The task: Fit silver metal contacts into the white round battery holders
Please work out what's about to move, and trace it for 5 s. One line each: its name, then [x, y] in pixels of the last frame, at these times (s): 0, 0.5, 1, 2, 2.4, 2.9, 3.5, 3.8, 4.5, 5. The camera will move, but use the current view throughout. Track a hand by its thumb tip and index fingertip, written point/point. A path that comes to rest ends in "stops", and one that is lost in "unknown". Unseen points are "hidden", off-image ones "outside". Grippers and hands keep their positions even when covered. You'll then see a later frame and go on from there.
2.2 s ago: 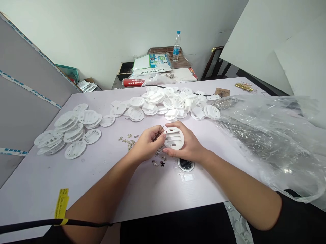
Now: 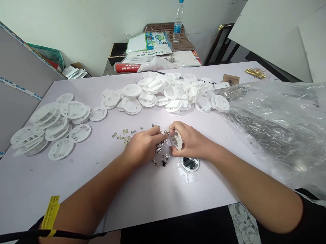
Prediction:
white round battery holder: [176, 140] [176, 139] [176, 139] [176, 139] [176, 139] [177, 137] [173, 135] [170, 129] [170, 129] [179, 114]
thin dark metal tool: hidden hidden hidden hidden hidden hidden [156, 138] [150, 134] [147, 134] [159, 138]
left hand: [152, 141]/[167, 137] [152, 142]/[165, 142] [152, 142]/[163, 143] [152, 143]/[167, 143] [151, 145]/[166, 145] [154, 142]/[163, 143] [166, 139]/[166, 140] [165, 136]/[163, 132] [164, 135]/[157, 136] [164, 142]/[162, 141]
right hand: [175, 148]/[173, 136] [175, 149]/[173, 137] [174, 148]/[172, 136] [173, 148]/[173, 135] [172, 148]/[173, 135] [171, 147]/[172, 133] [175, 126]/[170, 129] [177, 125]/[168, 130] [179, 123]/[166, 135] [177, 122]/[179, 112]

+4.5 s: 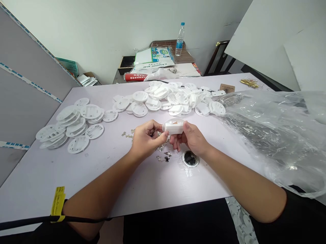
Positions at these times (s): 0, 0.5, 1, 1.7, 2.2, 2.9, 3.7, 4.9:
white round battery holder: [174, 127] [181, 116] [179, 119] [171, 130] [171, 132] [175, 133] [178, 136] [179, 141]
thin dark metal tool: [154, 131] [163, 137] hidden hidden hidden [151, 126] [154, 129] hidden
left hand: [168, 132]/[162, 133] [167, 141]/[166, 140] [159, 128]/[160, 131] [159, 129]/[158, 130] [163, 131]/[159, 133] [167, 133]/[163, 130] [172, 140]/[163, 137] [162, 142]/[172, 143]
right hand: [181, 121]/[170, 132] [180, 122]/[181, 114] [178, 126]/[178, 115] [175, 137]/[170, 126] [175, 138]/[170, 130] [178, 141]/[176, 131] [176, 150]/[179, 134] [183, 146]/[181, 142]

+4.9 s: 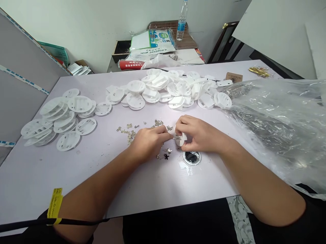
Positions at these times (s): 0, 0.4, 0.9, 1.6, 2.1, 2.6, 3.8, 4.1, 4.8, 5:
white round battery holder: [179, 137] [180, 138] [180, 139] [181, 137] [180, 137] [181, 125] hidden hidden hidden hidden
white round battery holder: [103, 108] [103, 108] [103, 108] [103, 108] [103, 108] [103, 108] [103, 108] [103, 108] [101, 109] [93, 110]
left hand: [160, 138]/[172, 138] [158, 139]/[172, 140] [157, 141]/[169, 141] [161, 141]/[168, 144] [163, 141]/[170, 143] [170, 134]/[173, 128] [124, 104]/[118, 105] [53, 99]/[48, 107] [109, 111]/[105, 113] [100, 113]/[97, 116]
right hand: [184, 143]/[181, 138] [183, 143]/[181, 138] [183, 142]/[182, 139] [184, 144]/[185, 140] [184, 143]/[184, 140] [181, 130]/[182, 127] [178, 119]/[174, 124] [175, 123]/[171, 129] stops

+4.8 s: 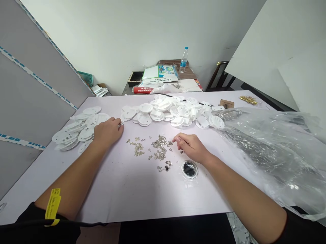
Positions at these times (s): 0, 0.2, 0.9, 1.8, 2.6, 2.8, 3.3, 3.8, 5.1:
white round battery holder: [130, 114] [130, 114] [129, 113] [129, 115] [128, 116] [128, 117] [123, 120] [124, 119] [131, 119]
left hand: [123, 125]/[119, 127] [116, 126]/[112, 129] [130, 120]/[125, 119] [131, 118]/[127, 118] [132, 118]/[127, 116] [133, 118]/[127, 117] [126, 112]/[122, 110] [130, 119]/[123, 113] [159, 136]/[160, 136]
right hand: [176, 138]/[173, 144] [176, 139]/[173, 145] [176, 138]/[173, 145] [176, 138]/[173, 146] [176, 139]/[173, 146] [176, 138]/[173, 145] [177, 138]/[173, 146] [177, 139]/[173, 145] [181, 134]/[179, 126]

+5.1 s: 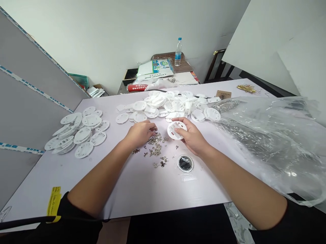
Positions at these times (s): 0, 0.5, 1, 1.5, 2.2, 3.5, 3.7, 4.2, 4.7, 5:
white round battery holder: [177, 130] [175, 133] [170, 136] [170, 130] [171, 137] [167, 142] [167, 142] [168, 142] [168, 143] [172, 142]
thin dark metal tool: hidden [144, 127] [147, 133] [148, 135] [147, 136] [150, 139] [152, 139] [150, 140] [150, 140] hidden
small silver metal contact: [155, 129] [155, 126] [158, 132] [159, 131] [160, 134] [161, 135] hidden hidden hidden hidden
left hand: [154, 132]/[156, 132] [155, 128]/[151, 129] [157, 133]/[158, 132] [159, 134]/[159, 131] [159, 134]/[156, 136] [161, 137]/[158, 139] [161, 137]/[159, 137] [164, 138]/[158, 140] [163, 137]/[158, 141] [158, 137]/[159, 137]
right hand: [174, 129]/[173, 121] [171, 130]/[170, 124] [169, 134]/[172, 129] [170, 131]/[173, 125] [167, 139]/[169, 128] [166, 143]/[164, 142] [166, 143]/[163, 142] [167, 141]/[163, 141] [160, 158]/[161, 131] [166, 151]/[165, 134]

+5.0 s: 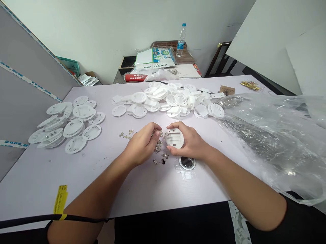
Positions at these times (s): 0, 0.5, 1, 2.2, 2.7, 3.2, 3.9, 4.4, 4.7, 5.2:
left hand: [159, 133]/[160, 133] [157, 142]/[167, 141] [158, 142]/[168, 141] [152, 145]/[167, 138] [156, 143]/[167, 142] [158, 142]/[165, 144] [157, 142]/[167, 142] [154, 145]/[166, 143] stops
right hand: [168, 148]/[167, 130] [172, 151]/[170, 138] [172, 150]/[172, 139] stops

